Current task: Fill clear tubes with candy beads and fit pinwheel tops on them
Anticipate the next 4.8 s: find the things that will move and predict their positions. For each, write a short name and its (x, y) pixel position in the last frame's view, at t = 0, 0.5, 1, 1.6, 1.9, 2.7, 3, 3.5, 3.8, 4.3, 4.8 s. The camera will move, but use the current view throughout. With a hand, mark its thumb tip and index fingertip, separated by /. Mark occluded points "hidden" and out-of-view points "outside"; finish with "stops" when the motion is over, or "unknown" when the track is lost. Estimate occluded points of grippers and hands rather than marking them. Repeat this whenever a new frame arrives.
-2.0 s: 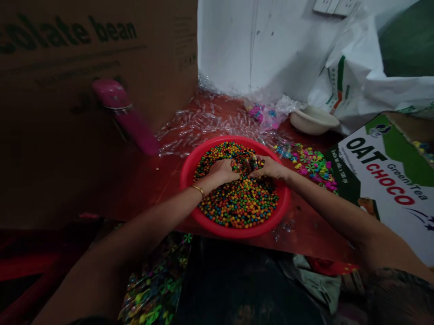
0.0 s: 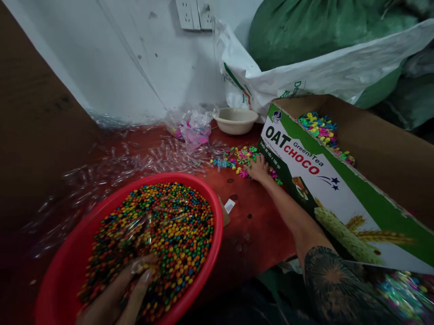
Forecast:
clear tube of candy beads: (144, 265) (134, 261) (121, 257) (156, 252) (153, 255) (240, 255) (238, 263) (240, 257) (243, 251) (240, 257) (239, 252)
pink pinwheel top with blue cap: hidden hidden hidden (265, 201) (270, 203) (272, 202) (253, 232) (261, 245) (259, 239) (253, 238) (267, 241)
right hand: (245, 165)/(250, 159) (254, 185)/(250, 183) (263, 203)/(265, 196) (261, 196)/(261, 191) (270, 200)/(270, 196) (267, 209)/(270, 215) (250, 243)/(246, 243) (252, 263)/(246, 253) (248, 251)/(246, 251) (245, 252)/(245, 254) (253, 246)/(252, 245)

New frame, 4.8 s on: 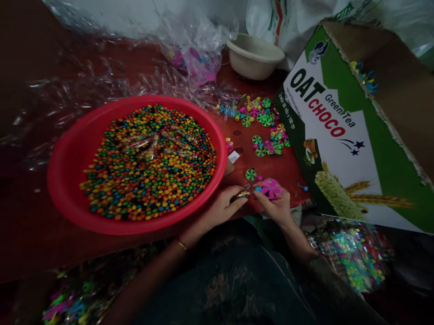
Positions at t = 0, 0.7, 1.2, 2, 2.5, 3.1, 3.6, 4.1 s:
clear tube of candy beads: (241, 194) (246, 190) (243, 203) (125, 271) outside hidden hidden hidden
pink pinwheel top with blue cap: (270, 189) (269, 179) (265, 182) (230, 202) (18, 324) hidden hidden hidden
green pinwheel top with pink cap: (251, 174) (251, 174) (251, 174) (251, 174) (253, 173) (257, 157) (162, 135) (174, 145)
clear tube of candy beads: hidden hidden hidden hidden hidden (140, 148) (141, 172) (158, 179)
left hand: (247, 197)/(250, 192) (248, 194)/(251, 197) (245, 201)/(251, 206) (207, 220)/(208, 218) (42, 306)/(38, 296) (145, 154)/(145, 152) (139, 179)/(158, 164) (159, 183)/(164, 164)
right hand: (255, 191)/(253, 191) (253, 185)/(247, 182) (251, 192)/(246, 188) (214, 215)/(221, 221) (256, 178)/(256, 175) (251, 163)/(251, 162) (148, 158)/(145, 156) (155, 163)/(173, 176)

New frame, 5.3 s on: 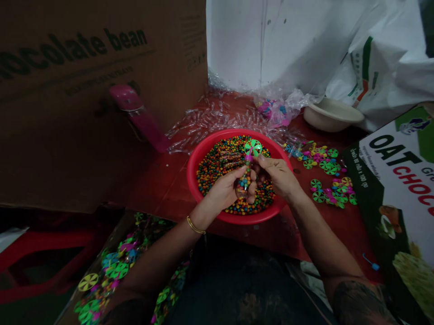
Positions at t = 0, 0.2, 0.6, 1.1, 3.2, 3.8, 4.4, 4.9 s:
green pinwheel top with pink cap: (253, 149) (260, 150) (256, 153) (224, 143) hidden hidden hidden hidden
green pinwheel top with pink cap: hidden hidden hidden hidden (317, 195) (316, 196) (317, 190) (326, 165)
clear tube of candy beads: hidden hidden hidden hidden hidden (230, 158) (234, 153) (250, 175)
left hand: (248, 166)/(258, 178) (253, 170)/(263, 184) (256, 178)/(256, 181) (239, 161)/(252, 162) (172, 181)/(174, 178) (230, 160)/(228, 160) (234, 161)/(238, 151) (246, 177)/(255, 174)
right hand: (257, 156)/(254, 174) (257, 156)/(246, 172) (248, 164)/(248, 176) (256, 180)/(250, 194) (323, 186)/(323, 185) (312, 206)/(314, 201) (317, 198)/(321, 197) (318, 168)/(317, 171)

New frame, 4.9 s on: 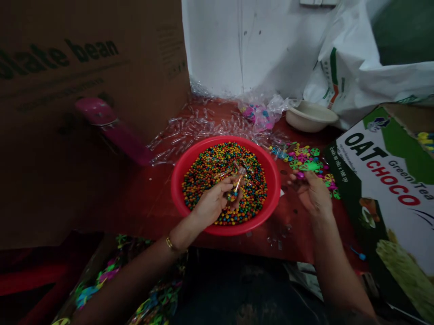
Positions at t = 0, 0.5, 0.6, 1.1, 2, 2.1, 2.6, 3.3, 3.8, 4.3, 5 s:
green pinwheel top with pink cap: (309, 167) (260, 165) (260, 165) (263, 173) (256, 156) (272, 169) (257, 179) hidden hidden hidden hidden
clear tube of candy beads: (238, 184) (245, 190) (244, 191) (245, 194) (243, 191) (247, 202) (244, 199) hidden hidden hidden hidden
green pinwheel top with blue cap: hidden hidden hidden hidden hidden hidden hidden hidden hidden (302, 175) (318, 164)
left hand: (233, 187)/(243, 182) (242, 190)/(247, 197) (243, 190)/(250, 196) (252, 196)/(255, 199) (244, 184)/(254, 196) (246, 191)/(254, 210) (242, 205)/(239, 199) unknown
right hand: (303, 171)/(303, 173) (259, 171)/(251, 173) (259, 175)/(251, 176) (252, 187)/(254, 188) (264, 176)/(250, 171) (272, 181)/(248, 179) (253, 191)/(242, 197) (278, 178)/(275, 173) (307, 173)/(305, 177) (302, 171)/(301, 169) (313, 169)/(310, 171)

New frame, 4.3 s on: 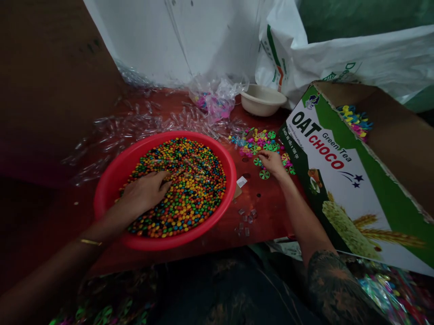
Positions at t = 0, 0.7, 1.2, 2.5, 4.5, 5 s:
green pinwheel top with blue cap: (259, 161) (266, 149) (210, 151) (202, 166) hidden hidden
clear tube of candy beads: hidden (173, 174) (180, 184) (184, 196) hidden hidden
left hand: (170, 181)/(168, 174) (170, 181)/(167, 181) (178, 188)/(188, 177) (177, 202)/(188, 192) unknown
right hand: (258, 157)/(258, 156) (262, 155)/(261, 156) (202, 164)/(200, 163) (193, 182)/(191, 178) (264, 163)/(266, 162) unknown

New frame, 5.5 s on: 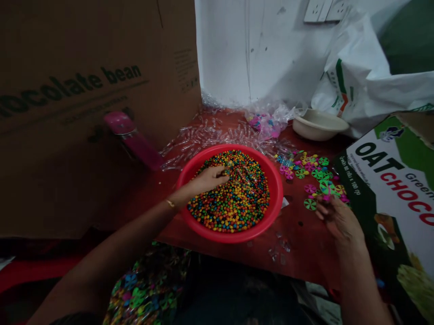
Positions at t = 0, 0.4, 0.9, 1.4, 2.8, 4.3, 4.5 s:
green pinwheel top with pink cap: (327, 188) (271, 169) (260, 173) (261, 175) (259, 179) (243, 182) (250, 185)
clear tube of candy beads: (224, 172) (227, 192) (228, 196) (228, 195) (182, 212) (226, 210) (231, 213)
left hand: (229, 178)/(231, 173) (230, 193)/(239, 191) (227, 194)/(236, 191) (229, 197)/(237, 192) (184, 220)/(188, 203) (224, 208)/(233, 203) (234, 207)/(242, 204)
right hand: (326, 195)/(325, 198) (273, 172)/(268, 180) (263, 173)/(261, 181) (258, 179)/(259, 183) (257, 185)/(256, 189) (236, 195)/(236, 194) (243, 197)/(240, 195)

